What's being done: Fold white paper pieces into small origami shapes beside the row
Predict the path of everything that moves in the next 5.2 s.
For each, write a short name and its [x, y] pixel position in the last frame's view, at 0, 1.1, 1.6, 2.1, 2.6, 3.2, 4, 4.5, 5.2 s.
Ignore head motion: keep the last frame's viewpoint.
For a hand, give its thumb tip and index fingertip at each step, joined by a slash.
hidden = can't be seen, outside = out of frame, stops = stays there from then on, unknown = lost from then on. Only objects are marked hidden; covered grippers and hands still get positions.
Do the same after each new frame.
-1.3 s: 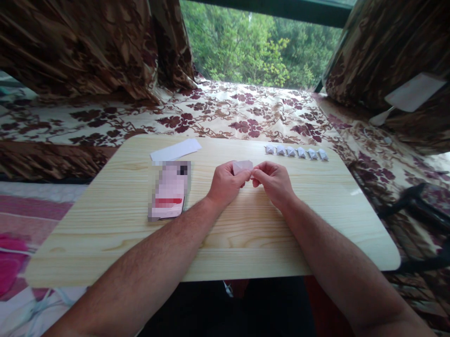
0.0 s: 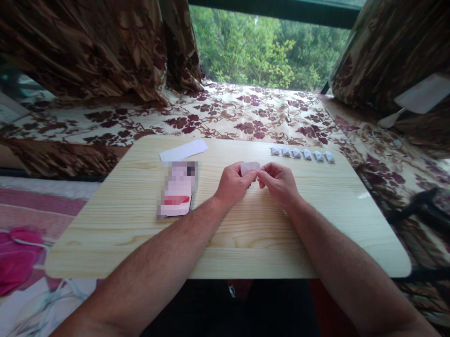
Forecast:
left hand: [257, 171]/[254, 179] [258, 172]/[254, 179] [256, 172]/[254, 171] [255, 171]/[250, 169] [259, 172]/[255, 179] [256, 173]/[254, 177] stops
right hand: [257, 173]/[260, 177] [257, 172]/[260, 177] [263, 166]/[264, 167] [255, 172]/[260, 174] [259, 172]/[260, 174] [260, 174]/[257, 173] [259, 177]/[253, 177] stops

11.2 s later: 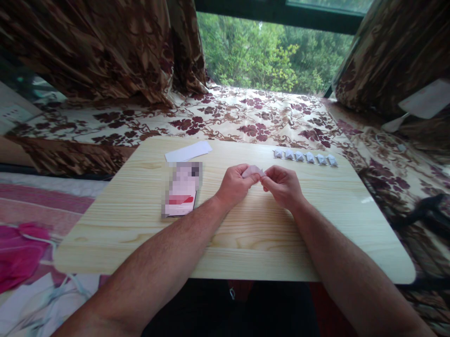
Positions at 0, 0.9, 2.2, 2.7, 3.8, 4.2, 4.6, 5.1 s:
small folded white paper piece: [252, 171] [258, 168] [260, 168] [262, 178] [261, 189] [259, 184] [253, 172] [252, 170]
left hand: [261, 174]/[257, 180] [261, 175]/[257, 169] [261, 169]/[256, 172] [263, 177]/[260, 167] [268, 182]/[262, 181] [264, 182]/[259, 172] [260, 175]/[255, 172] [258, 173]/[252, 167]
right hand: [260, 177]/[265, 183] [263, 173]/[265, 174] [260, 174]/[267, 182] [266, 170]/[267, 165] [260, 177]/[265, 178] [261, 175]/[266, 173] [263, 173]/[268, 171] [258, 180]/[264, 173]

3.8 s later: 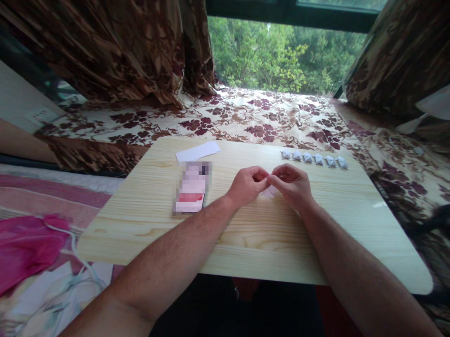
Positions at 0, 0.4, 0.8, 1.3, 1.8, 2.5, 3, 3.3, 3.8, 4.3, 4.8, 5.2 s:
small folded white paper piece: [269, 189] [267, 185] [261, 172] [260, 170] [259, 169] [259, 169] [258, 169] [259, 170] [259, 173] [261, 175] [260, 174] [263, 171]
left hand: [276, 182]/[270, 181] [272, 182]/[267, 172] [269, 175]/[263, 172] [267, 173]/[261, 167] [267, 173]/[261, 166] [269, 176]/[263, 166] [268, 175]/[262, 168] [268, 176]/[264, 168] [266, 174]/[262, 170] [268, 174]/[262, 171] [272, 176]/[266, 169] [271, 176]/[267, 170]

